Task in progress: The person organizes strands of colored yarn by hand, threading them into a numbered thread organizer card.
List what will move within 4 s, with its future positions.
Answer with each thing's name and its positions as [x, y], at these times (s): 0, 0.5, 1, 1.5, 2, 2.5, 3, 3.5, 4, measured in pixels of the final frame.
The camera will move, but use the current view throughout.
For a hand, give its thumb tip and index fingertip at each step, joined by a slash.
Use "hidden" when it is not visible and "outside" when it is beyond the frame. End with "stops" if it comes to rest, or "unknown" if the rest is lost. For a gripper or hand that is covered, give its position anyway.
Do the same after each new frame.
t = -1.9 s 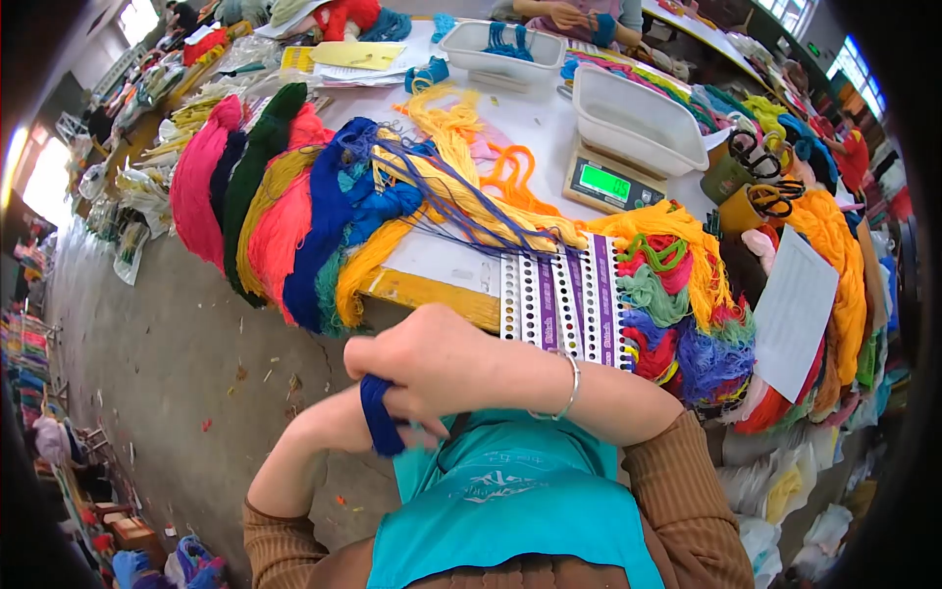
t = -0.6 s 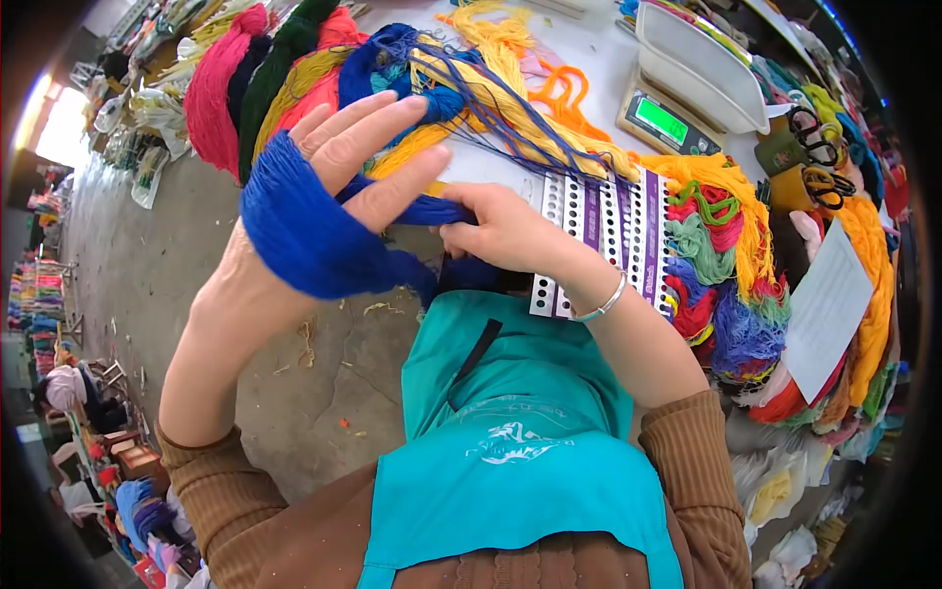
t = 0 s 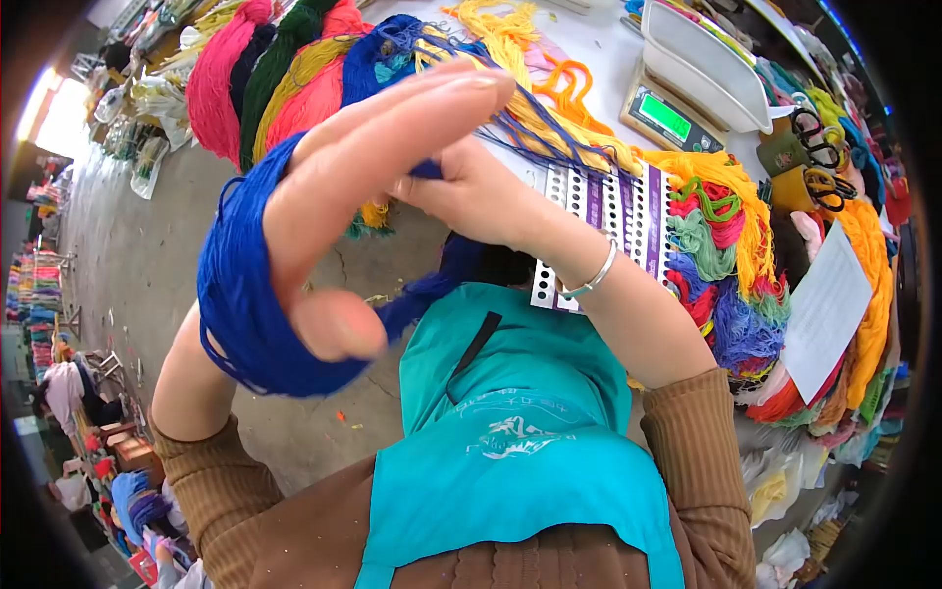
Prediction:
small dark blue yarn skein: [250, 302] [320, 177] [376, 206] [401, 208] [378, 185] [438, 162] [476, 116] [313, 14] hidden
large dark blue yarn skein: [371, 62] [371, 62] [371, 62] [371, 62] [371, 62] [356, 105] [355, 58] [264, 126] [169, 246]
left hand: [369, 418]/[469, 75] [342, 156]/[363, 110] [391, 276]/[414, 225] [387, 235]/[396, 225] [314, 156]/[324, 132] [396, 10]/[384, 9] outside [337, 71]/[328, 48] [58, 274]/[71, 258]
right hand: [383, 188]/[386, 198] [395, 217]/[401, 188] [425, 186]/[416, 170] [416, 202]/[432, 194] [414, 208]/[413, 117] [433, 188]/[426, 183] [462, 125]/[456, 129] [342, 18]/[317, 23] [448, 185]/[437, 155]

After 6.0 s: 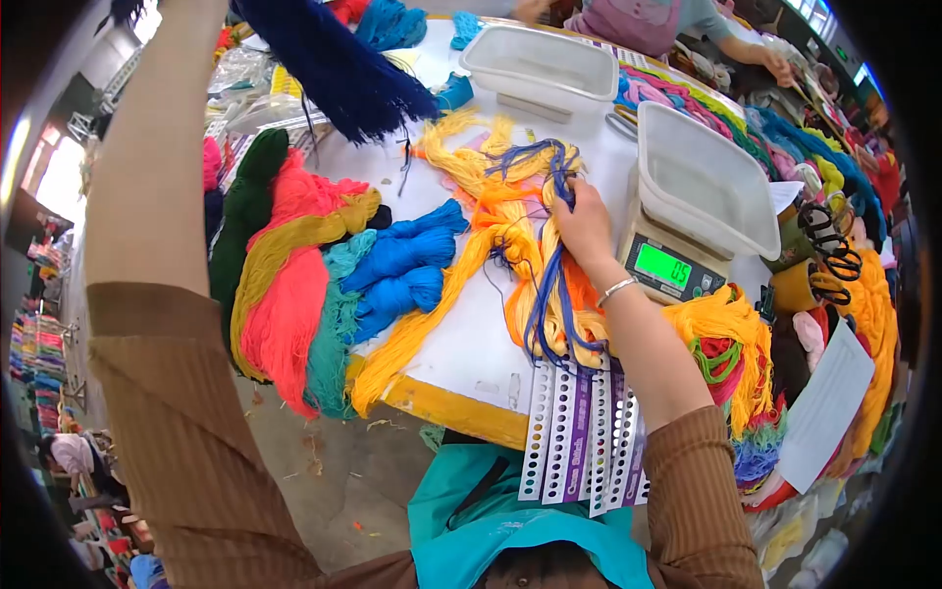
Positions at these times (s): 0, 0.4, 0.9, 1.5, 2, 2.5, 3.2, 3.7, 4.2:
large dark blue yarn skein: [316, 52] [347, 96] [350, 128] stops
mustard yarn skein: [280, 247] [280, 247] [280, 247] [244, 186] [274, 441] [414, 439] [413, 448] [396, 437] [362, 464]
left hand: outside [316, 40]/[309, 41] [317, 172]/[313, 160] [245, 209]/[265, 193] [339, 549]/[354, 560] [507, 564]/[499, 549] [481, 547]/[491, 530] [484, 539]/[487, 532] [422, 535]/[447, 497]
right hand: [561, 198]/[572, 182] [557, 201]/[566, 186] [554, 202]/[563, 185] [622, 449]/[636, 425] [559, 552]/[555, 539] [523, 555]/[530, 534] [515, 555]/[517, 547] [510, 549]/[518, 542] [511, 549]/[515, 539]

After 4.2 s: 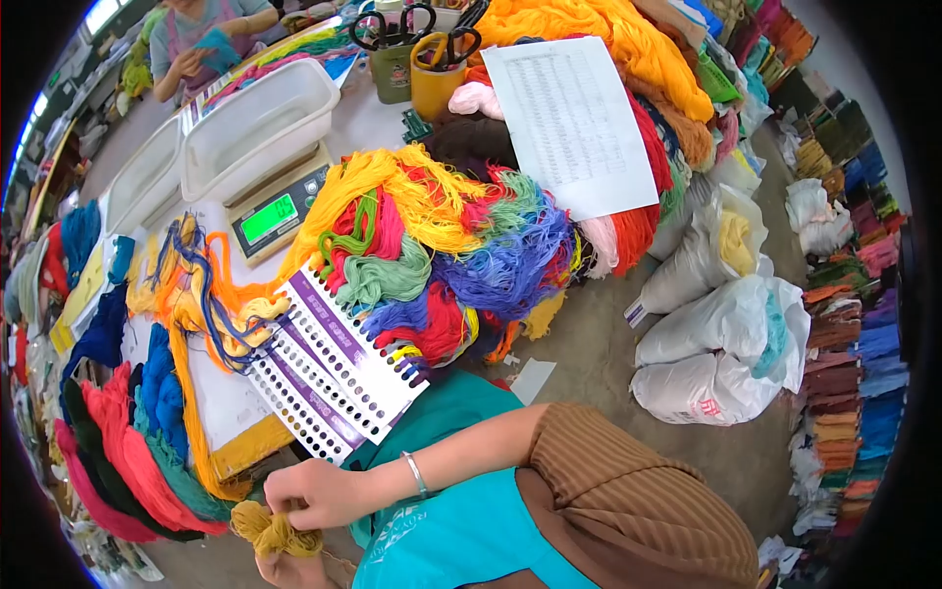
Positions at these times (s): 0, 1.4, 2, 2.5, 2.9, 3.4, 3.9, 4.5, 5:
mustard yarn skein: [274, 532] [253, 578] [197, 577] outside [215, 575] [271, 508] stops
left hand: [265, 546]/[256, 508] [263, 576]/[254, 578] outside unknown
right hand: [294, 518]/[291, 509] [276, 584]/[220, 557] [201, 505]/[188, 487] [202, 494]/[199, 491] [220, 488]/[220, 486] [257, 502]/[260, 502] [260, 495]/[257, 493] stops

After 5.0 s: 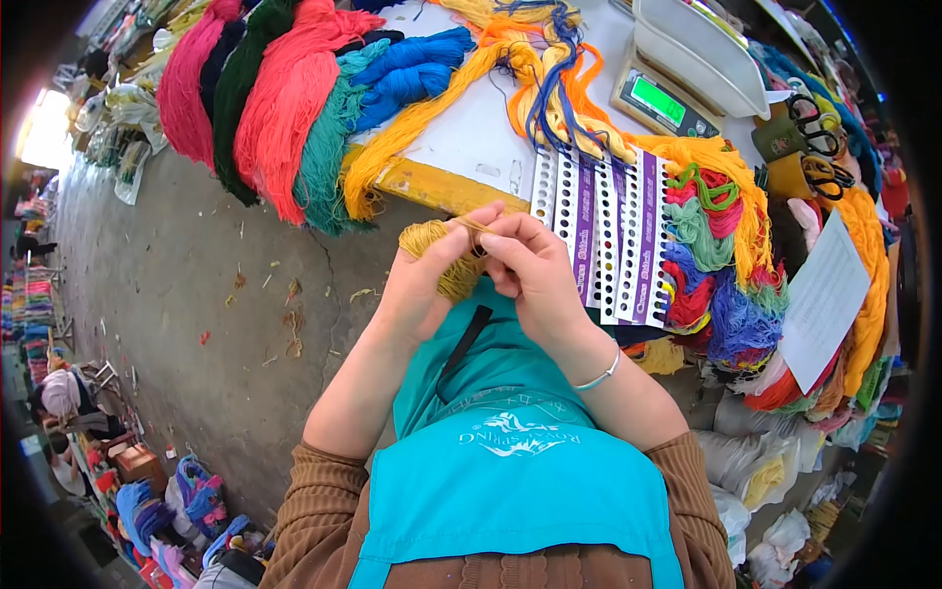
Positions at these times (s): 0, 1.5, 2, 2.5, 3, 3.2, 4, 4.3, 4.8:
mustard yarn skein: [445, 258] [485, 175] [477, 156] [483, 148] [487, 140] [493, 140] [443, 120] [506, 174] [506, 189]
white and purple thread organizer card: [551, 199] [551, 199] [567, 227] [570, 222] [571, 214] [577, 214] [578, 215] [608, 248] [608, 248]
mustard yarn strand: [471, 225] [674, 219] [682, 223] [682, 221] [681, 208] [687, 210] [488, 127] [438, 80] [438, 80]
left hand: [454, 230]/[488, 211] [531, 174]/[533, 179] [534, 159]/[540, 160] [544, 159]/[547, 166] [549, 154]/[545, 168] [558, 160]/[552, 175] [444, 44]/[486, 53] [512, 115]/[559, 122] [507, 141]/[558, 137]
right hand: [490, 241]/[486, 239] [551, 194]/[542, 167] [562, 150]/[564, 153] [559, 154]/[563, 156] [542, 144]/[554, 155] [548, 140]/[552, 150] [545, 154]/[545, 148] [522, 153]/[518, 149] [546, 168]/[539, 163]

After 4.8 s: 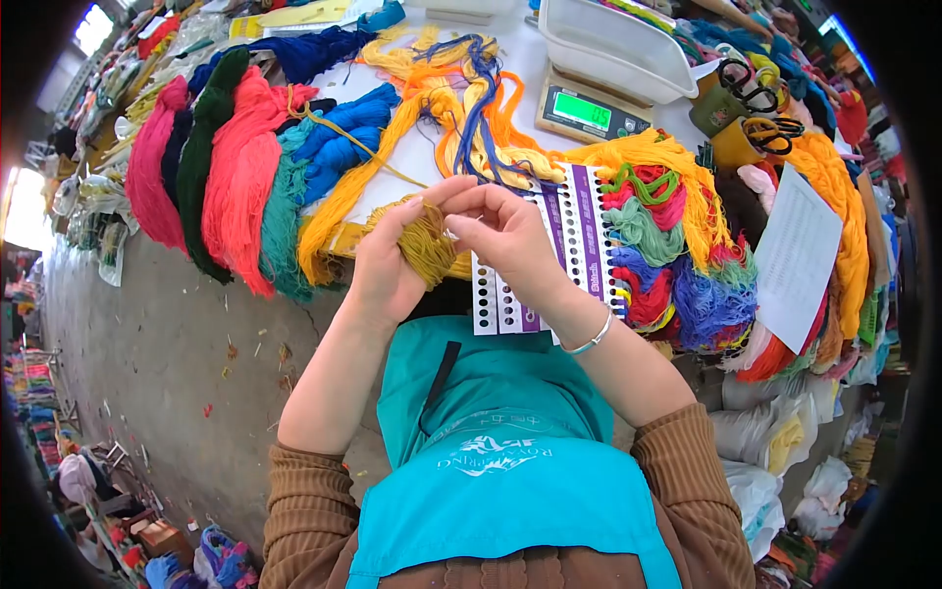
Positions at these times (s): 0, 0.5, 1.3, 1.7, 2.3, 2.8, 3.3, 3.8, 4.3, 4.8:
mustard yarn skein: [425, 243] [420, 243] [420, 242] [387, 230] [287, 327] [432, 229] [436, 212] [440, 197] [437, 203] [437, 245]
white and purple thread organizer card: [523, 312] [523, 312] [523, 312] [523, 312] [523, 312] [523, 312] [523, 268] stops
mustard yarn strand: hidden [449, 213] [448, 213] [463, 216] [734, 251] [645, 238] [641, 242] [641, 240] [631, 228] [493, 186]
left hand: [416, 200]/[466, 182] [432, 215]/[458, 191] [437, 217]/[449, 191] [418, 226]/[443, 226] [189, 296]/[200, 261] [482, 215]/[478, 222] [499, 208]/[493, 197] [496, 197]/[500, 201] [497, 205]/[502, 216] [473, 165]/[462, 179]
right hand: [458, 215]/[453, 211] [467, 217]/[470, 224] [470, 213]/[469, 218] [494, 204]/[488, 196] [799, 150]/[793, 130] [502, 236]/[494, 215] [511, 196]/[512, 197] [509, 196]/[511, 196] [497, 198]/[511, 191] [506, 183]/[509, 186]

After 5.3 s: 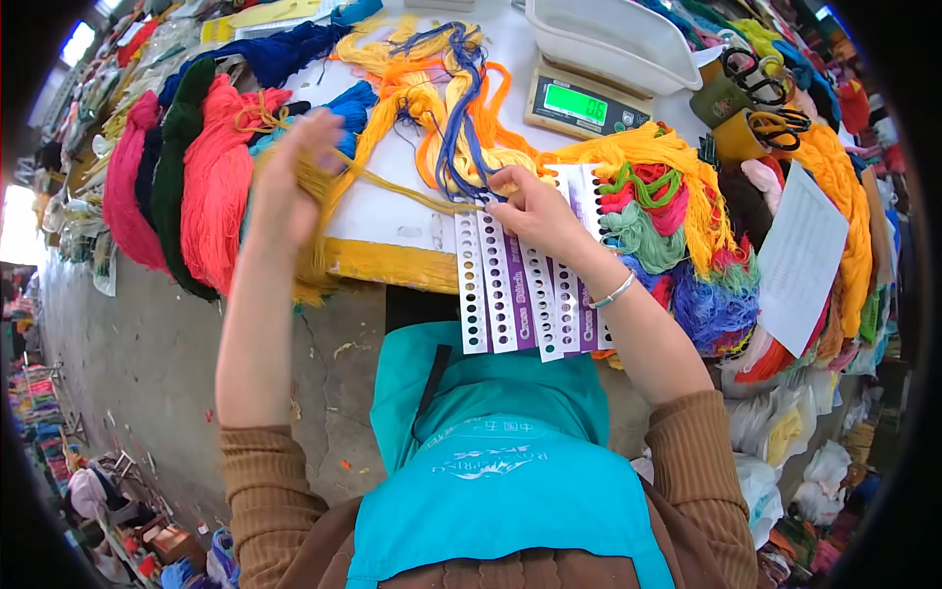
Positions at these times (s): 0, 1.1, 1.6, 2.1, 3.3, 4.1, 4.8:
mustard yarn skein: [312, 199] [409, 259] [408, 257] [406, 257] [268, 334] [445, 228] [445, 222]
white and purple thread organizer card: [511, 283] [515, 332] stops
mustard yarn strand: [395, 188] [360, 170] stops
mustard yarn strand: hidden [457, 236] [456, 235] [457, 233] [717, 209] [654, 242] [638, 247]
left hand: [299, 122]/[324, 115] [450, 244]/[461, 209] [451, 244]/[462, 208] [451, 243]/[462, 210] [183, 296]/[195, 247] [503, 222]/[512, 222] [506, 218]/[507, 227]
right hand: [493, 211]/[496, 193] [477, 244]/[478, 248] [474, 249]/[474, 250] [481, 235]/[486, 241] [747, 141]/[739, 119] [539, 214]/[540, 214] [532, 218]/[539, 213]

